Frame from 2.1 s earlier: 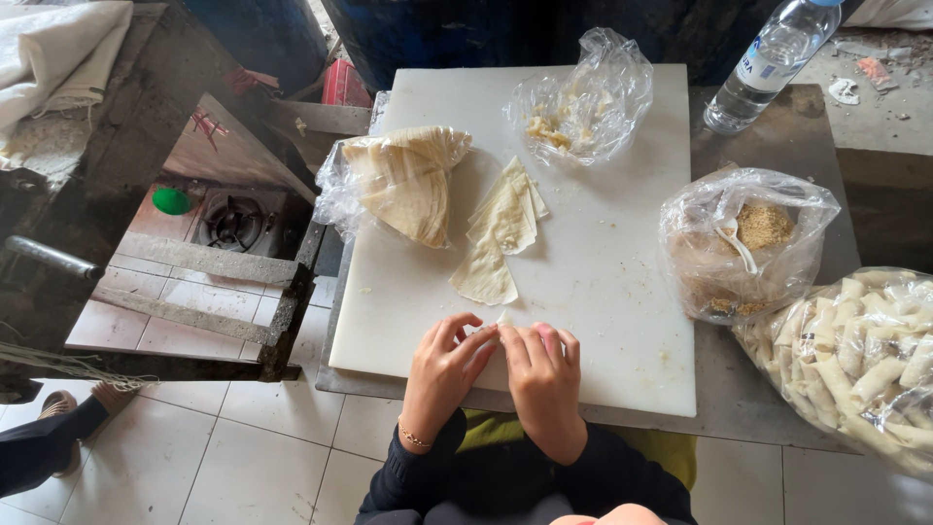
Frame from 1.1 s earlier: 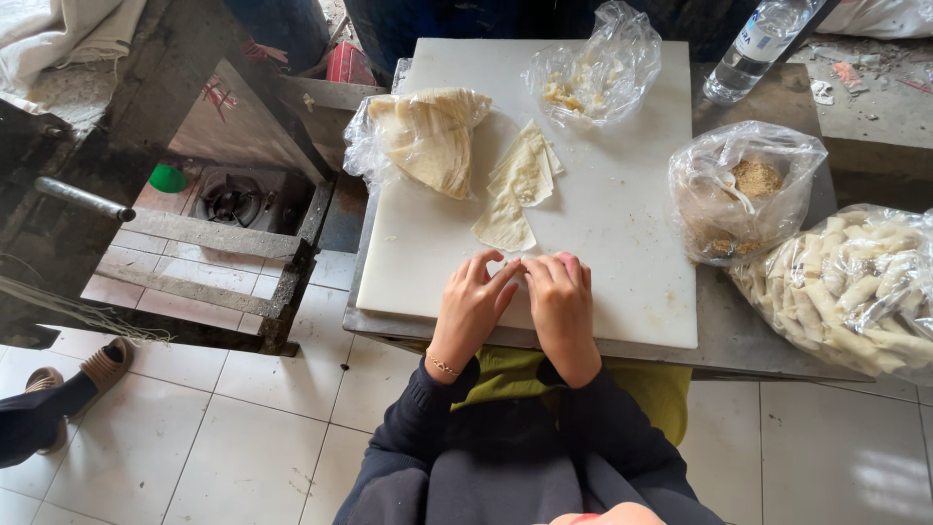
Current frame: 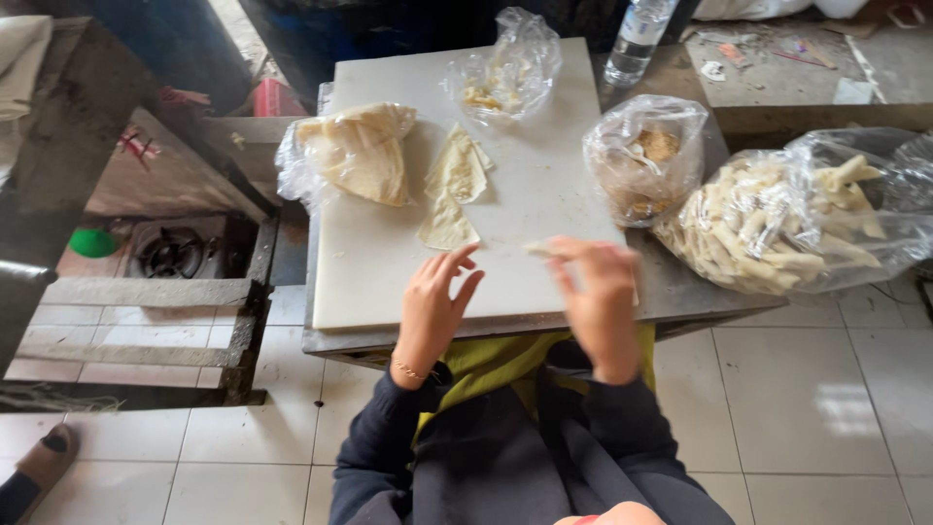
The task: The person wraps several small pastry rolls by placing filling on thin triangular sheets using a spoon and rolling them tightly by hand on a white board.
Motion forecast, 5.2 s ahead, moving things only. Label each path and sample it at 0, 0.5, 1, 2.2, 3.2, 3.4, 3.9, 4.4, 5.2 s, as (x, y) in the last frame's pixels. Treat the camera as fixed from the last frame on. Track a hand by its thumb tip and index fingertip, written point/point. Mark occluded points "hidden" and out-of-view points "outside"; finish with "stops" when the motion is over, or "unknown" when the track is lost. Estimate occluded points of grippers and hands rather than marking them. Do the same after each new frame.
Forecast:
white plastic spoon: (637, 156) (637, 156) (638, 156) (678, 168) (506, 295) (510, 296) (503, 298) (505, 296) (677, 181)
triangular pastry sheet: (446, 226) (453, 226) (485, 250) (488, 279) stops
left hand: (479, 274)/(474, 250) (447, 251)/(443, 239) (479, 276)/(476, 267) (472, 305)/(470, 289) (454, 298)/(453, 278) (456, 298)/(454, 279) (457, 298)/(456, 281) (458, 298)/(457, 282) (460, 302)/(468, 277)
right hand: (555, 262)/(562, 246) (758, 211)/(758, 192) (654, 168)/(656, 162) (698, 203)/(698, 193) (544, 320)/(541, 315) (545, 319)/(541, 316) (541, 322)/(532, 320) (540, 319)/(529, 320) (712, 217)/(711, 205)

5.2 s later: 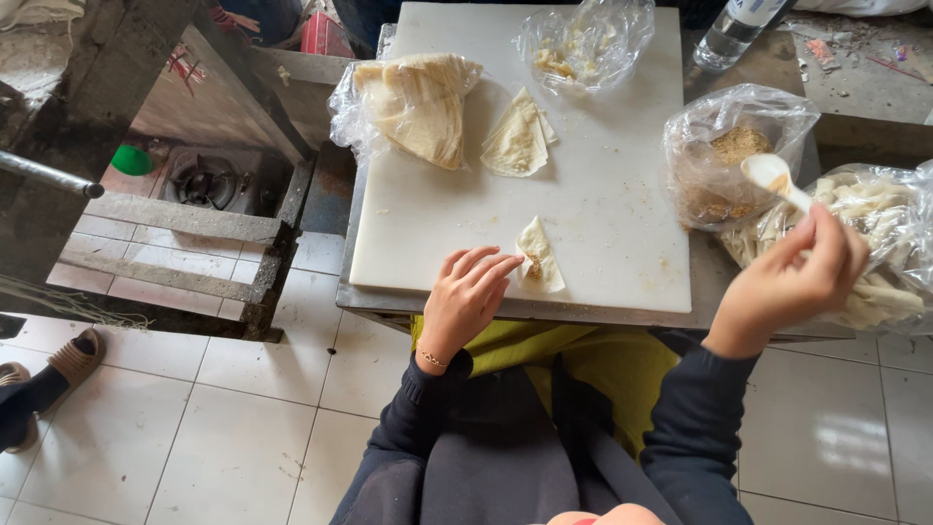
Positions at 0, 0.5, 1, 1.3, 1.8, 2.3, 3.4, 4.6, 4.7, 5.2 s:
white plastic spoon: (777, 181) (749, 165) stops
left hand: (505, 278)/(520, 254) (503, 281)/(525, 262) (500, 285)/(524, 266) (505, 282)/(522, 267) (509, 284)/(524, 260) (513, 290)/(525, 272) (527, 268)/(519, 267) (537, 271)/(530, 269) (538, 271)/(530, 270) (544, 271)/(534, 272)
right hand: (807, 228)/(809, 214) (702, 222)/(722, 198) (552, 304)/(555, 274) (542, 300)/(542, 267) (540, 297)/(536, 268) (539, 296)/(536, 268) (544, 269)/(549, 264) (558, 275)/(544, 261) (555, 275)/(547, 262) (554, 273)/(556, 262)

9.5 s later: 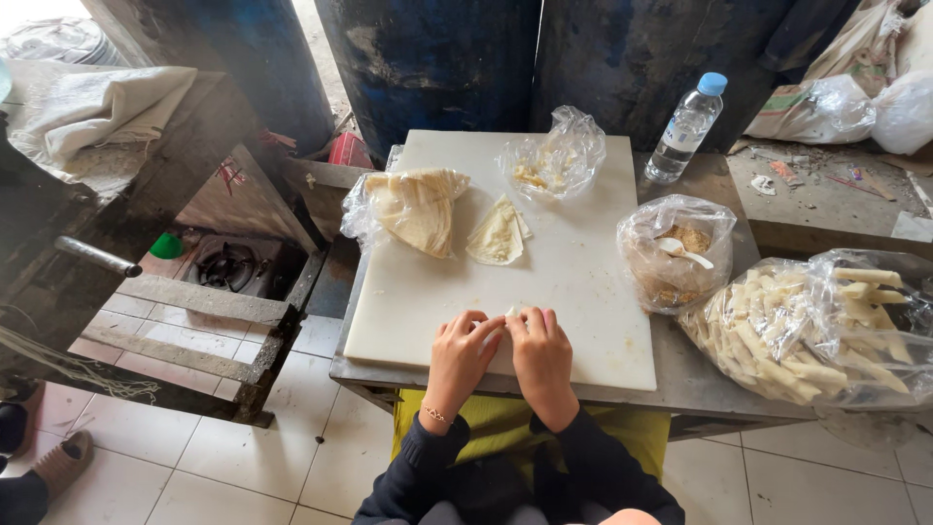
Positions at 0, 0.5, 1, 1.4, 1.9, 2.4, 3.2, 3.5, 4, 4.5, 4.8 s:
triangular pastry sheet: (513, 314) (508, 314) (514, 308) (524, 310) (530, 303) (545, 349) hidden hidden hidden hidden hidden
left hand: (499, 334)/(503, 315) (497, 336)/(502, 314) (501, 324)/(509, 295) (522, 320)/(531, 274) (519, 305)/(523, 293) (537, 357)/(536, 345) (453, 407)/(457, 388) (469, 348)/(473, 330) (500, 275)/(496, 247) (502, 252)/(502, 228) (505, 246)/(496, 216)
right hand: (517, 329)/(513, 317) (517, 328)/(513, 316) (521, 313)/(520, 307) (582, 330)/(576, 298) (586, 323)/(579, 305) (552, 359)/(556, 340) (882, 348)/(885, 315) (700, 305)/(697, 286) (671, 276)/(679, 260) (701, 259)/(699, 252) (686, 262)/(683, 254)

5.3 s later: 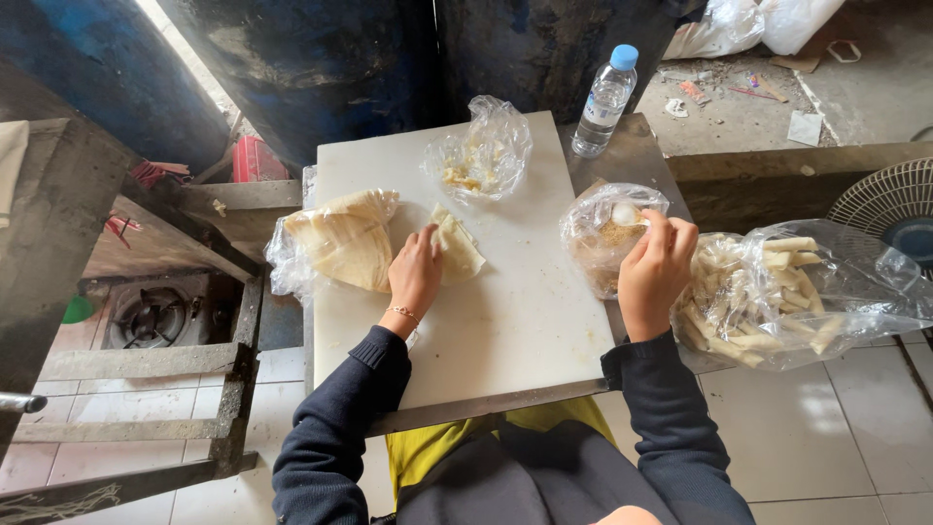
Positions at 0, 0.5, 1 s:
white plastic spoon: (630, 216) (624, 234) (634, 241)
left hand: (438, 246)/(435, 227) (448, 241)/(442, 225) (459, 253)/(457, 237)
right hand: (648, 232)/(644, 212) (643, 237)/(633, 231) (663, 263)/(650, 251)

